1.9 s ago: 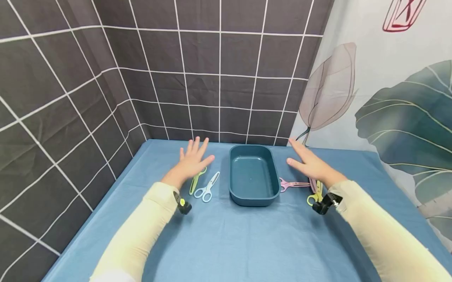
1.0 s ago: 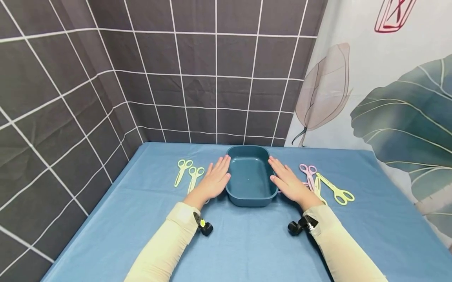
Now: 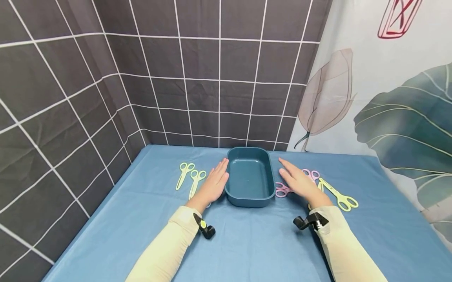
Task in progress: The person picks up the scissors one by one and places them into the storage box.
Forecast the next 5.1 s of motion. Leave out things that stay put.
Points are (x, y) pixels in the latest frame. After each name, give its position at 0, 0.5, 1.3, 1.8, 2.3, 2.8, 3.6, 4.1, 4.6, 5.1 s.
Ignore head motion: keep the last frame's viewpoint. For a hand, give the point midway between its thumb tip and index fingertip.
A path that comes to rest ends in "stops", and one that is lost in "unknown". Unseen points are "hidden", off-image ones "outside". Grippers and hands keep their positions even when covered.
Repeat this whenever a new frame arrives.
pink scissors: (287, 190) (290, 189) (290, 187) (289, 175) (273, 156) (249, 161) (245, 166) stops
right hand: (284, 165) (296, 189) (296, 191) (297, 178) (281, 160) (257, 163) (252, 169) stops

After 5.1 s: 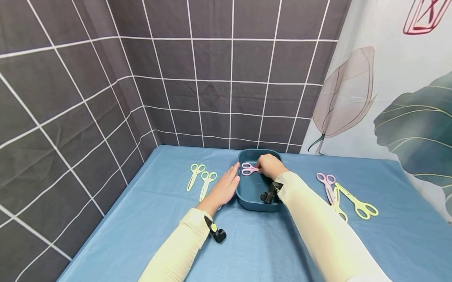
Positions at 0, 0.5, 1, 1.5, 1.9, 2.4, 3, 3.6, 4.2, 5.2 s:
pink scissors: (328, 186) (328, 186) (328, 186) (328, 186) (328, 186) (332, 190) (328, 190) (324, 187) (316, 178) (290, 166)
right hand: (262, 172) (263, 164) (281, 161) (306, 167) (323, 176) (328, 188) (328, 189) (324, 184) (320, 175) (294, 166)

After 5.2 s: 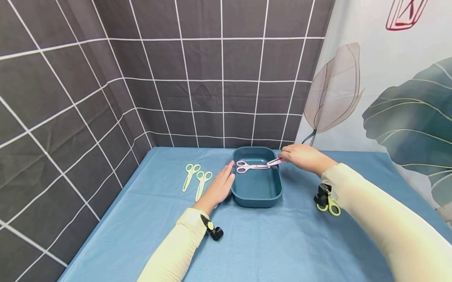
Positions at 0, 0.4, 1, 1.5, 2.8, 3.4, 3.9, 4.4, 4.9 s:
pink scissors: (279, 161) (267, 157) (253, 160) hidden (251, 178) stops
right hand: (287, 162) (272, 159) (257, 162) (259, 170) (258, 180) (259, 177) stops

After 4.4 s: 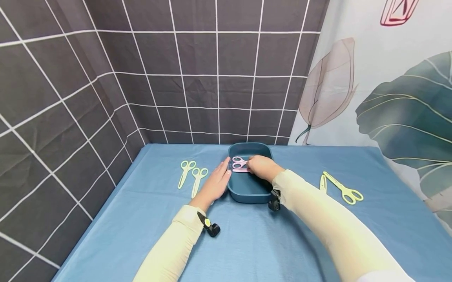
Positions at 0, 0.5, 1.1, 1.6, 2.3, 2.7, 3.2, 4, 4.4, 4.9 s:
yellow scissors: (323, 186) (323, 186) (323, 186) (323, 186) (323, 186) (325, 194) (323, 194) (301, 174) (280, 166) (255, 169)
right hand: (254, 172) (254, 172) (264, 158) (293, 156) (320, 181) (325, 189) (327, 190) (309, 172) (293, 165) (270, 169)

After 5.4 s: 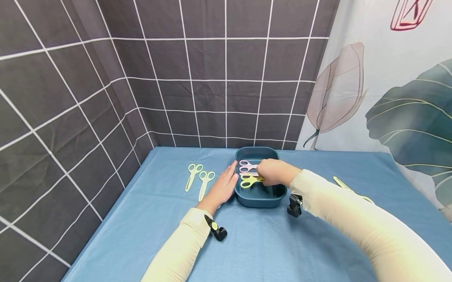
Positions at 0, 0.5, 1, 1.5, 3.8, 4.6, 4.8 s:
yellow scissors: (350, 190) (350, 190) (350, 190) (350, 190) hidden (339, 180) (325, 173)

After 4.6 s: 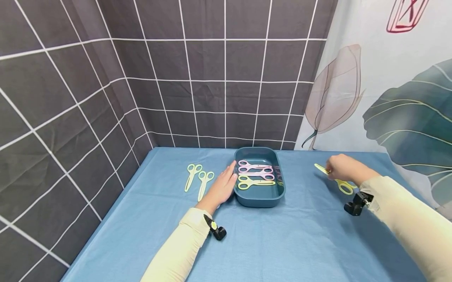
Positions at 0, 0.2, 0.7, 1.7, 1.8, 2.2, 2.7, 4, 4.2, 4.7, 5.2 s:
yellow scissors: (337, 179) (323, 173) (288, 168) (261, 184) (261, 186) (258, 191) (257, 194) (261, 191) stops
right hand: (333, 177) (320, 171) (287, 168) (260, 187) (259, 189) (259, 193) (258, 195) (270, 166) (278, 161) (283, 167) (283, 167)

